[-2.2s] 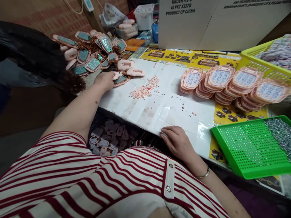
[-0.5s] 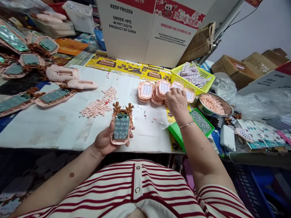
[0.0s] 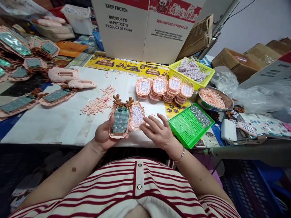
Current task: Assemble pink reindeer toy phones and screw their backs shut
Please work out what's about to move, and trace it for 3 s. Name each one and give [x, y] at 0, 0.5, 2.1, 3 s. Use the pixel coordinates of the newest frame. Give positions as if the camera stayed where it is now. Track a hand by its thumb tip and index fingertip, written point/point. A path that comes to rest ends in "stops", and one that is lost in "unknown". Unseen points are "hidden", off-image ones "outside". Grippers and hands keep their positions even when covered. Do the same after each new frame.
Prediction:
pink reindeer phone body with antlers and circuit board: [121, 120] [134, 126] [141, 121] [142, 126]
pink phone front shell with white keypad: [136, 116] [153, 128] [153, 124] hidden
left hand: [117, 114]/[127, 111] [137, 125]/[138, 111] [146, 118]/[143, 110] [147, 121]/[142, 117]
right hand: [144, 130]/[139, 127] [151, 126]/[142, 117] [138, 136]/[141, 115] [144, 132]/[141, 127]

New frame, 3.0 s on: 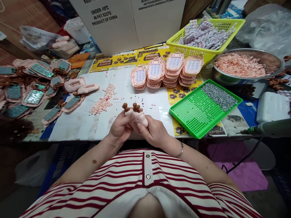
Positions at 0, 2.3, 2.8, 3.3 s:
pink reindeer phone body with antlers and circuit board: [135, 118] [162, 132] [162, 130] [161, 134]
grey electric screwdriver: [273, 129] [287, 116] [261, 114] hidden
left hand: [135, 112]/[134, 109] [167, 127]/[168, 123] [168, 125]/[167, 123] [166, 129]/[166, 125]
right hand: [137, 124]/[138, 119] [245, 119]/[241, 103] [202, 116]/[197, 102] unknown

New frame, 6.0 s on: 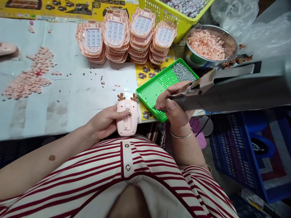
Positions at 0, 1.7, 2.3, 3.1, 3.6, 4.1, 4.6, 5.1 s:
pink reindeer phone body with antlers and circuit board: [127, 117] [126, 120] [125, 108] [125, 105] stops
grey electric screwdriver: [227, 92] hidden [226, 86] [207, 123] [213, 110] [218, 99] [222, 91] [224, 91]
left hand: [132, 113]/[133, 106] [133, 116]/[136, 110] [123, 100]/[130, 95] [121, 95]/[129, 93] [124, 96]/[127, 92] [126, 96]/[127, 92] [125, 96]/[127, 92] [122, 95]/[126, 92]
right hand: [164, 102]/[166, 89] [123, 109]/[123, 87] [164, 93]/[167, 82] [149, 128]/[158, 105] unknown

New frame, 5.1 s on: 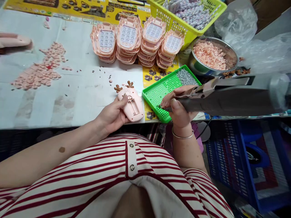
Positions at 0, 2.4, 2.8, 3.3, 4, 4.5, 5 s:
pink reindeer phone body with antlers and circuit board: [131, 104] [106, 115] [103, 109] outside hidden hidden hidden
grey electric screwdriver: [230, 98] [230, 130] stops
pink toy phone with open battery slot: [14, 41] [14, 41] [14, 41] [14, 41] [14, 41] outside outside
left hand: [129, 95]/[133, 92] [102, 122]/[116, 101] [92, 118]/[111, 96] outside/[15, 120] [5, 55]/outside outside outside

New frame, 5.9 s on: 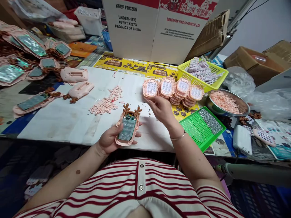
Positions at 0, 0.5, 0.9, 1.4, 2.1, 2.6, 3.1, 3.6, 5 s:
pink reindeer phone body with antlers and circuit board: [127, 128] [121, 117] [125, 131] [136, 130] [146, 123] [146, 129] [154, 130] [157, 126] [168, 145]
pink phone front shell with white keypad: [151, 88] [145, 99] [145, 124] [153, 128] [147, 125] hidden hidden hidden hidden
left hand: [126, 124]/[135, 119] [115, 111]/[128, 104] [119, 121]/[134, 118] [128, 116]/[140, 118] [145, 118]/[142, 110] [148, 126]/[148, 121] [152, 131]/[148, 124] [157, 130]/[155, 119] [170, 138]/[169, 132]
right hand: [145, 101]/[144, 103] [153, 111]/[150, 112] [160, 130]/[155, 117] [154, 135]/[149, 121] [139, 138]/[142, 117] [146, 136]/[142, 129] [151, 135]/[149, 128] [156, 130]/[151, 121] unknown

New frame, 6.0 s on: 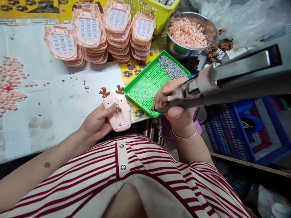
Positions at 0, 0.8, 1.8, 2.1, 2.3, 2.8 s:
grey electric screwdriver: [225, 84] hidden hidden [190, 65] [225, 82] [226, 87]
left hand: [120, 103]/[122, 97] [119, 106]/[121, 96] [121, 110]/[122, 102] [120, 109]/[123, 101] stops

